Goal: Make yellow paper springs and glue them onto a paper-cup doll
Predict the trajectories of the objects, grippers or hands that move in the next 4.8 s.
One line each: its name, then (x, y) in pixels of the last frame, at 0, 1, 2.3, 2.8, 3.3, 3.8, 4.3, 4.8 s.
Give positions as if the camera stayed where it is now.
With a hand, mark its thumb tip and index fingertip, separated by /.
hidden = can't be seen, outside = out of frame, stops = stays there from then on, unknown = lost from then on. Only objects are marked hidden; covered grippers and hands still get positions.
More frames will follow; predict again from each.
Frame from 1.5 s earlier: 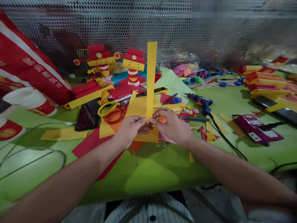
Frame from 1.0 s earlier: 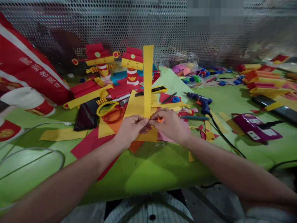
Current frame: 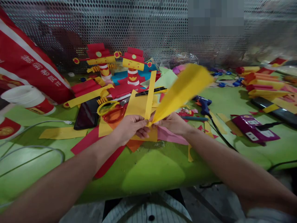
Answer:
left hand: (152, 122)/(148, 126) (152, 125)/(151, 126) (149, 119)/(151, 123) (146, 116)/(149, 115) (151, 121)/(151, 123) (149, 123)/(148, 127) (147, 126)/(148, 126) (154, 122)/(146, 125)
right hand: (153, 124)/(152, 125) (146, 123)/(152, 122) (149, 119)/(149, 119) (151, 122)/(142, 120) (152, 118)/(150, 120) (148, 121)/(150, 126) (149, 121)/(151, 126) (146, 124)/(149, 128)

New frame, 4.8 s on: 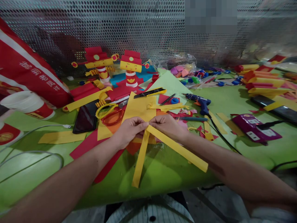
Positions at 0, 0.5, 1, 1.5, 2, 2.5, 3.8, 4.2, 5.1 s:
interfolded yellow paper strips (paper spring): (148, 127) (148, 126) (146, 127) (146, 127) (146, 126) (147, 128) (148, 119) (146, 118) (143, 117)
left hand: (152, 124)/(145, 127) (147, 124)/(143, 128) (147, 126)/(146, 126) (146, 126)/(145, 127) (146, 124)/(145, 125) (148, 128)/(147, 130) (151, 124)/(149, 125) (150, 119)/(147, 125) (144, 116)/(141, 120)
right hand: (145, 126)/(148, 131) (144, 124)/(147, 129) (143, 129)/(144, 129) (145, 126)/(152, 130) (143, 125)/(150, 129) (145, 126)/(149, 130) (146, 119)/(150, 126) (146, 120)/(150, 126) (146, 121)/(158, 130)

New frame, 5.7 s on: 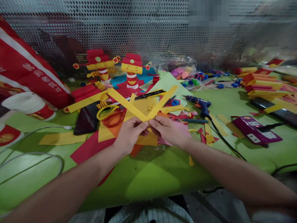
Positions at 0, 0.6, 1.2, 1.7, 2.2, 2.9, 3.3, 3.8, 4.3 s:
interfolded yellow paper strips (paper spring): (147, 119) (148, 121) (147, 122) (148, 122) (148, 122) (146, 121) (144, 121) (148, 123) (149, 125)
left hand: (150, 123)/(146, 126) (153, 125)/(150, 129) (153, 120)/(150, 121) (152, 124)/(151, 129) (150, 123)/(148, 125) (148, 122)/(148, 123) (145, 119)/(147, 122) (149, 124)/(150, 126) (151, 127)/(151, 130)
right hand: (146, 122)/(153, 129) (148, 123)/(150, 123) (149, 122)/(152, 125) (147, 123)/(155, 125) (145, 126)/(152, 131) (152, 124)/(146, 125) (150, 127)/(143, 123) (152, 122)/(147, 123) (150, 124)/(152, 127)

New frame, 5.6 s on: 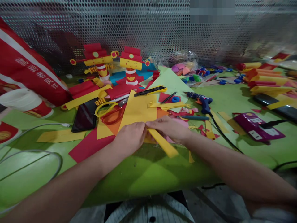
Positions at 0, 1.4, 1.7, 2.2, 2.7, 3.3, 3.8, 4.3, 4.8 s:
interfolded yellow paper strips (paper spring): (148, 128) (147, 127) (147, 125) (145, 126) (147, 124) (149, 120) (148, 119) (148, 121) (147, 123)
left hand: (142, 130)/(143, 132) (148, 125)/(148, 130) (148, 123)/(147, 129) (149, 125)/(145, 128) (147, 121)/(147, 123) (150, 122)/(150, 123) (151, 120)/(148, 125) (151, 120)/(148, 126) (153, 122)/(148, 127)
right hand: (143, 122)/(152, 134) (144, 128)/(149, 128) (145, 126)/(150, 129) (149, 125)/(147, 125) (149, 124)/(146, 125) (147, 122)/(153, 121) (151, 117)/(155, 118) (151, 126)/(151, 124) (147, 126)/(150, 125)

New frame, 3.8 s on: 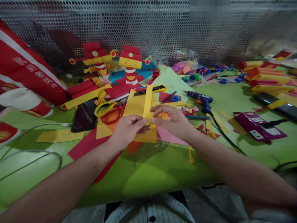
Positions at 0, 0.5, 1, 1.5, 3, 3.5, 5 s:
left hand: (151, 120)/(148, 124) (151, 120)/(148, 125) (153, 122)/(147, 126) (153, 127)/(152, 123) (146, 118)/(147, 119) (149, 121)/(149, 122) (150, 118)/(149, 122)
right hand: (151, 116)/(155, 118) (150, 126)/(150, 123) (147, 126)/(150, 125) (145, 122)/(152, 126) (153, 121)/(147, 122) (151, 119)/(150, 119) (149, 119)/(151, 122)

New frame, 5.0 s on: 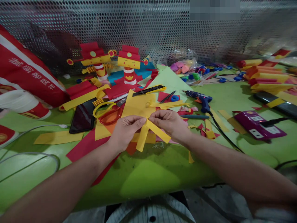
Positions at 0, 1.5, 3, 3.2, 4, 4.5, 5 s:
interfolded yellow paper strips (paper spring): (147, 123) (146, 128) (146, 121) stops
left hand: (148, 119)/(147, 122) (146, 128)/(144, 132) (146, 123)/(145, 127) (147, 124)/(146, 128) (147, 122)/(145, 129) (149, 123)/(145, 133) (149, 124)/(144, 133)
right hand: (148, 119)/(149, 122) (142, 131)/(148, 131) (144, 121)/(149, 126) (145, 120)/(149, 126) (144, 122)/(149, 122) (143, 125)/(154, 129) (144, 124)/(151, 131)

